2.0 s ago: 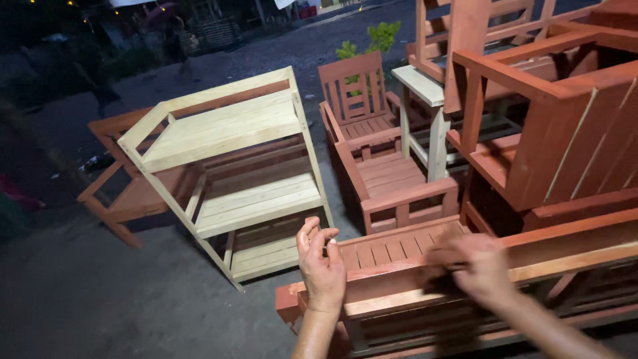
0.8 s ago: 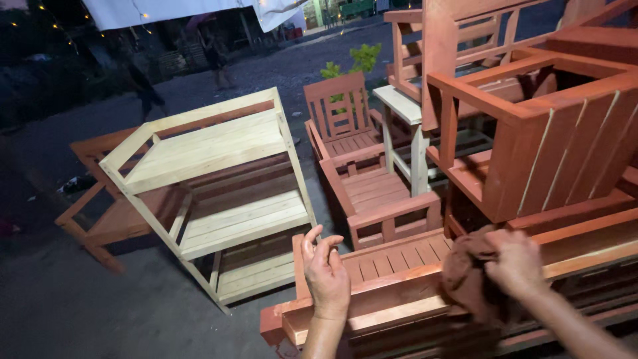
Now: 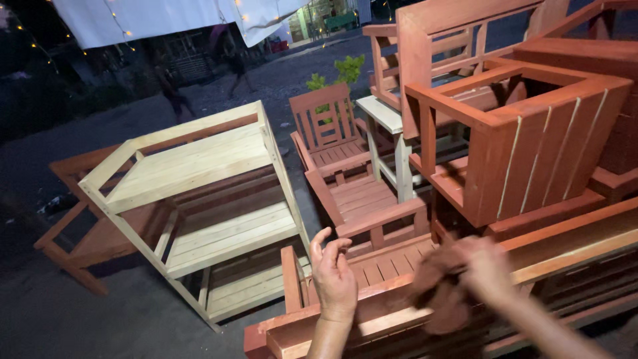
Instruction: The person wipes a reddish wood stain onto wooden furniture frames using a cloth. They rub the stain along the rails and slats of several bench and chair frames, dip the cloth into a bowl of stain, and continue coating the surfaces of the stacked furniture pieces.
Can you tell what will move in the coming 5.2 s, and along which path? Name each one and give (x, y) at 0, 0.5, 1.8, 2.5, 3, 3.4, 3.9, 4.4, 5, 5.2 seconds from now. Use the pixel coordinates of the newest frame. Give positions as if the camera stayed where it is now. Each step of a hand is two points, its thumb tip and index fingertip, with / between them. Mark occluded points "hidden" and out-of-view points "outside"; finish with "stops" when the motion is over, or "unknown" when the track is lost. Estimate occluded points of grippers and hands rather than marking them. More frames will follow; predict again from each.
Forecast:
reddish-brown stained cloth: (442, 286) (447, 274) (338, 339) (484, 293) (422, 316) (359, 330) (308, 349) (385, 326) (523, 295) (564, 279)
left hand: (338, 256)/(348, 243) (340, 261)/(348, 248) (266, 310)/(271, 297) (330, 289)/(338, 275) (310, 285)/(316, 273) (261, 315)/(269, 303) (249, 328)/(257, 315) (323, 287)/(329, 274) (401, 255)/(405, 242) (416, 258)/(417, 248)
right hand: (471, 269)/(456, 248) (473, 276)/(453, 253) (354, 343)/(333, 324) (504, 307)/(484, 272) (436, 324)/(424, 298) (366, 344)/(358, 317) outside/(310, 347) (396, 331)/(387, 318) (532, 289)/(512, 267) (567, 266)/(554, 249)

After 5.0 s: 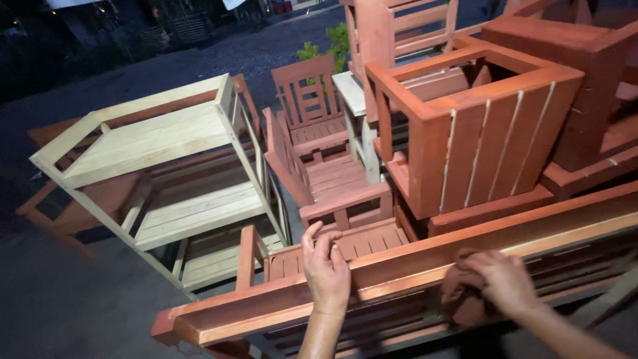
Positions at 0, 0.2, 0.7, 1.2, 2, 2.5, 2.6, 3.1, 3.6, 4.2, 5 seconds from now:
reddish-brown stained cloth: (464, 288) (506, 274) (425, 289) (317, 301) (378, 296) (449, 280) (467, 278) (582, 256) (506, 266) (392, 299) (496, 282)
left hand: (333, 248)/(338, 235) (349, 252)/(352, 241) (332, 245)/(335, 232) (279, 274)/(280, 263) (355, 246)/(353, 231) (410, 229)/(408, 213) (417, 227)/(416, 210) (425, 232)/(428, 209) (384, 237)/(387, 214) (367, 240)/(372, 217) (437, 214)/(444, 195)
right hand: (473, 283)/(457, 260) (510, 262)/(501, 244) (428, 288)/(420, 269) (317, 312)/(313, 303) (370, 295)/(369, 286) (452, 290)/(444, 269) (479, 289)/(463, 268) (596, 250)/(580, 230) (531, 242)/(507, 244) (394, 310)/(390, 297) (515, 274)/(516, 251)

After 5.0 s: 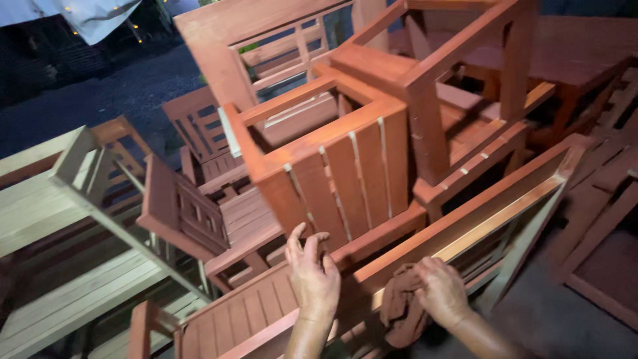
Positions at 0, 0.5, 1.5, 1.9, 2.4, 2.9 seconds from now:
reddish-brown stained cloth: (403, 304) (486, 244) (521, 224) (535, 223) (457, 269) hidden
left hand: (324, 259)/(326, 238) (383, 230)/(384, 209) (392, 221)/(395, 201) (377, 235)/(380, 215) stops
right hand: (418, 290)/(414, 267) (497, 237)/(495, 219) (525, 189)/(542, 189) (551, 184)/(548, 192) (483, 235)/(489, 241) unknown

